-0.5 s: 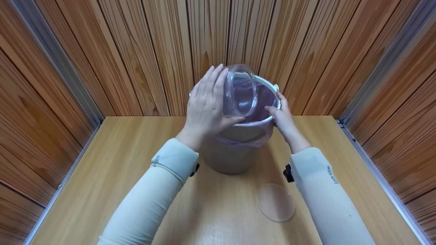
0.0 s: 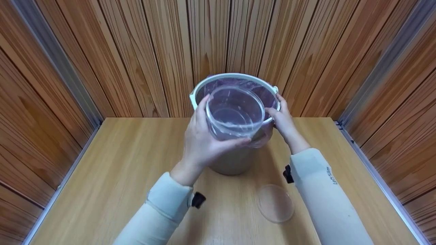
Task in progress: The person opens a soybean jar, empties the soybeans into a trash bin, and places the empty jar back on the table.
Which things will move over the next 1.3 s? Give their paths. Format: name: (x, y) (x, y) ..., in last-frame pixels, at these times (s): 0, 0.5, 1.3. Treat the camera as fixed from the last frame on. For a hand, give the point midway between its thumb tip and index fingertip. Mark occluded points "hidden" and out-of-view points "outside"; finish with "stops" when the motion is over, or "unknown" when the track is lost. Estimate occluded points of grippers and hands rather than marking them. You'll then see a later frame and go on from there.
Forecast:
clear plastic jar: (234, 114) (231, 148) (224, 186)
left hand: (231, 117) (229, 151) (223, 189)

